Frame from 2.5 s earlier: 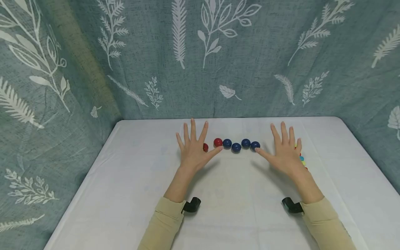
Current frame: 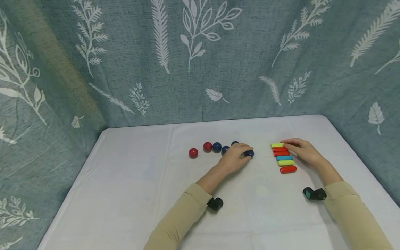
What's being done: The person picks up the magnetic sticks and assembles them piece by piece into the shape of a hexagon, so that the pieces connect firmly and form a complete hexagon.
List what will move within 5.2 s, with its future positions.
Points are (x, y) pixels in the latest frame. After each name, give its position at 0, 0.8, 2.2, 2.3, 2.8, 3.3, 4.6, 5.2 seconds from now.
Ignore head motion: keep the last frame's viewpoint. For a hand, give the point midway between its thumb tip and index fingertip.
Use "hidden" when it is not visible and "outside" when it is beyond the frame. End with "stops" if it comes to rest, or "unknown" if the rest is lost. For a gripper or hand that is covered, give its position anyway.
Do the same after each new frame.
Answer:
dark blue magnetic ball: (249, 153) (248, 164) (204, 195) (202, 196) (200, 201) stops
yellow-green magnetic stick: (278, 145) (278, 145) (278, 145) (278, 145) (271, 146) (256, 151) (222, 190) (214, 194)
left hand: (243, 152) (241, 162) (200, 192) (198, 193) (194, 197) (195, 197) stops
right hand: (272, 142) (272, 142) (271, 142) (271, 142) (260, 143) (248, 151) (213, 189) (206, 193)

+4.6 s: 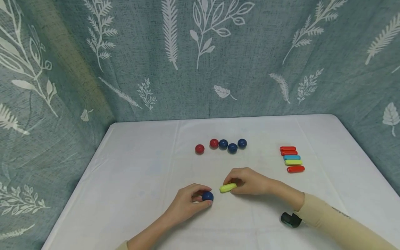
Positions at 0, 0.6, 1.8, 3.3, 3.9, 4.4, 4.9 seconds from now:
dark blue magnetic ball: (242, 144) (242, 144) (242, 144) (232, 182) (232, 183) (233, 185) (228, 186)
yellow-green magnetic stick: (228, 187) (221, 192) (220, 192) (220, 191) (220, 191) (224, 190) (218, 191)
left hand: (204, 193) (204, 195) (204, 195) (204, 194) (210, 190) (225, 181) (221, 184)
right hand: (219, 186) (212, 190) (232, 143) (222, 182) (222, 184) (234, 175) (275, 146)

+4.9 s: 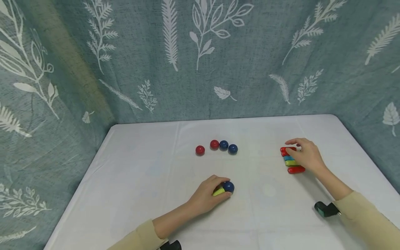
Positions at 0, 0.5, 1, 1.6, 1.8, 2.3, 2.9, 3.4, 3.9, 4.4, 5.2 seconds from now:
dark blue magnetic ball: (229, 187) (229, 187) (228, 187) (226, 188) (226, 188) (225, 189) (219, 189) stops
dark blue magnetic ball: (233, 149) (233, 149) (233, 149) (233, 149) (233, 149) (233, 149) (233, 149) (233, 149) (233, 150) (237, 163) (240, 178)
yellow-green magnetic stick: (219, 192) (218, 192) (218, 192) (216, 192) (215, 192) (214, 194) (213, 193) (213, 193) (212, 194) stops
red magnetic stick: (288, 149) (280, 149) (264, 156) (244, 175) (239, 179) (236, 183) (231, 184) stops
right hand: (275, 146) (268, 147) (252, 156) (232, 175) (228, 179) (224, 183) (222, 181) (226, 147) (225, 149) (228, 162) (231, 177)

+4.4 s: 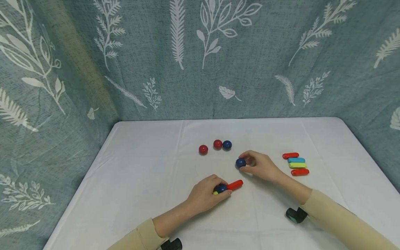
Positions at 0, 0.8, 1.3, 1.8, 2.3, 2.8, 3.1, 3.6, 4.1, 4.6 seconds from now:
dark blue magnetic ball: hidden hidden (189, 203) (187, 201) (183, 202) (182, 201) (181, 201) (179, 202) (170, 204) (168, 204)
dark blue magnetic ball: (221, 189) (219, 188) hidden hidden hidden hidden hidden hidden (195, 194) (194, 194)
dark blue magnetic ball: (241, 163) (244, 178) (241, 181) (242, 184) (238, 185) (236, 185) (236, 185) (234, 185) (227, 187) (225, 188)
yellow-green magnetic stick: (215, 193) (213, 192) (205, 194) (197, 197) (191, 197) (190, 196) (190, 196) (188, 197) (184, 200) (182, 199)
red magnetic stick: (235, 185) (233, 184) (232, 186) (232, 187) (226, 188) (225, 188) (224, 188) (223, 189) hidden hidden
red magnetic stick: (291, 156) (291, 156) (291, 156) (291, 156) (279, 156) (256, 172) (251, 179) (248, 182) (241, 185) (239, 185)
left hand: (221, 187) (219, 187) (231, 179) (233, 182) (229, 184) (227, 184) stops
right hand: (231, 162) (234, 177) (233, 179) (265, 155) (266, 156) (243, 172) (236, 178) (234, 182) (231, 183) (222, 146)

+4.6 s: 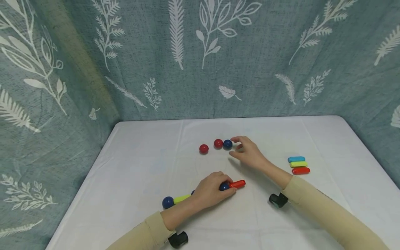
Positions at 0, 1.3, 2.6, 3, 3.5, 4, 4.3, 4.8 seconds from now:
dark blue magnetic ball: (168, 203) (162, 203) (161, 202) (157, 201) (155, 201) (154, 201) (153, 201) (150, 203)
dark blue magnetic ball: (194, 193) (188, 192) (190, 194) (185, 194) (183, 195) (182, 195) (181, 195) (178, 196)
dark blue magnetic ball: (227, 144) (244, 177) (243, 179) (239, 181) (238, 182) (236, 182) (236, 182) (233, 182)
yellow-green magnetic stick: (182, 199) (176, 199) (175, 198) (171, 198) (169, 198) (168, 198) (167, 199) (164, 200)
red magnetic stick: hidden hidden (199, 190) (195, 191) (193, 192) (191, 192) (191, 192) (188, 193)
red magnetic stick: (238, 184) (231, 183) (234, 182) (229, 184) (228, 185) (226, 185) (225, 185) (222, 186)
light blue magnetic stick: (296, 159) (296, 159) (296, 159) (295, 159) (278, 161) (259, 173) (251, 179) (247, 181)
left hand: (226, 185) (220, 183) (234, 177) (231, 179) (230, 180) unknown
right hand: (222, 146) (233, 176) (260, 162) (278, 156) (263, 160) (245, 173) (237, 178) (234, 181)

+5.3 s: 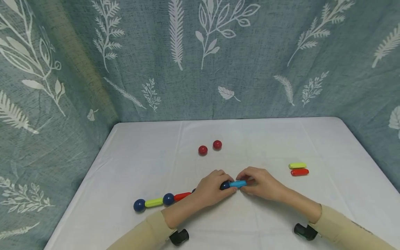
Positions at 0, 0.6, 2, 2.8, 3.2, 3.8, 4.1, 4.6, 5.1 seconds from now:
dark blue magnetic ball: (139, 206) (135, 205) (135, 205) (135, 205) (135, 205) (135, 205) (132, 204) (128, 205) (130, 202)
dark blue magnetic ball: (168, 199) (164, 199) (164, 199) (164, 199) (165, 199) (164, 199) (161, 199) (157, 199) (159, 196)
red magnetic ball: (217, 145) (217, 145) (240, 170) (246, 181) (246, 181) (247, 182) (244, 183) (240, 182) (240, 178)
yellow-green magnetic stick: (154, 203) (149, 202) (149, 202) (149, 202) (150, 202) (150, 202) (147, 202) (143, 203) (145, 199)
red magnetic stick: (182, 197) (177, 196) (177, 196) (178, 196) (178, 196) (179, 196) (175, 197) (172, 197) (173, 192)
light blue magnetic stick: (238, 184) (233, 184) (233, 184) (233, 184) (233, 184) (237, 184) (234, 184) (230, 184) (229, 179)
left hand: (226, 185) (222, 185) (222, 185) (221, 184) (224, 184) (239, 180) (236, 181) (232, 181) (231, 176)
right hand: (230, 183) (214, 149) (229, 170) (235, 181) (235, 180) (247, 176) (270, 165) (277, 164) (262, 164)

